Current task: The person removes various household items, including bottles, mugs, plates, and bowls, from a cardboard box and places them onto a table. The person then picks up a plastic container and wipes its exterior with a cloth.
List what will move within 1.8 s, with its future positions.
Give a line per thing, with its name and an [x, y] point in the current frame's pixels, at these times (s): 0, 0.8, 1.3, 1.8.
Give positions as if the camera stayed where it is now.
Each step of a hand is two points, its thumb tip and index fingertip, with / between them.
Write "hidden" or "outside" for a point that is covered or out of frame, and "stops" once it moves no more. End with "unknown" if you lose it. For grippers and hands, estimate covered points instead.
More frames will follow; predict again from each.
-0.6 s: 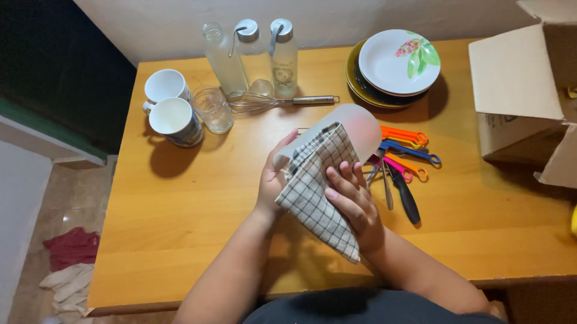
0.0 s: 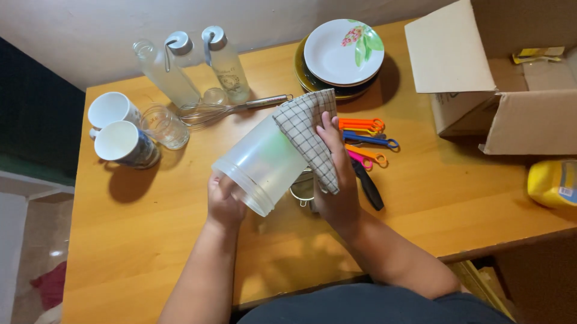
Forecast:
translucent plastic container: [269, 160] [288, 162] [274, 156] [285, 151]
checkered cloth: [309, 133] [289, 168] [304, 138] [266, 189]
left hand: [236, 175]/[237, 161] [260, 169]/[252, 143] [262, 176]/[246, 151] [260, 169]/[249, 146]
right hand: [314, 157]/[317, 126] [298, 191]/[293, 161] [306, 164]/[308, 128] [283, 204]/[266, 190]

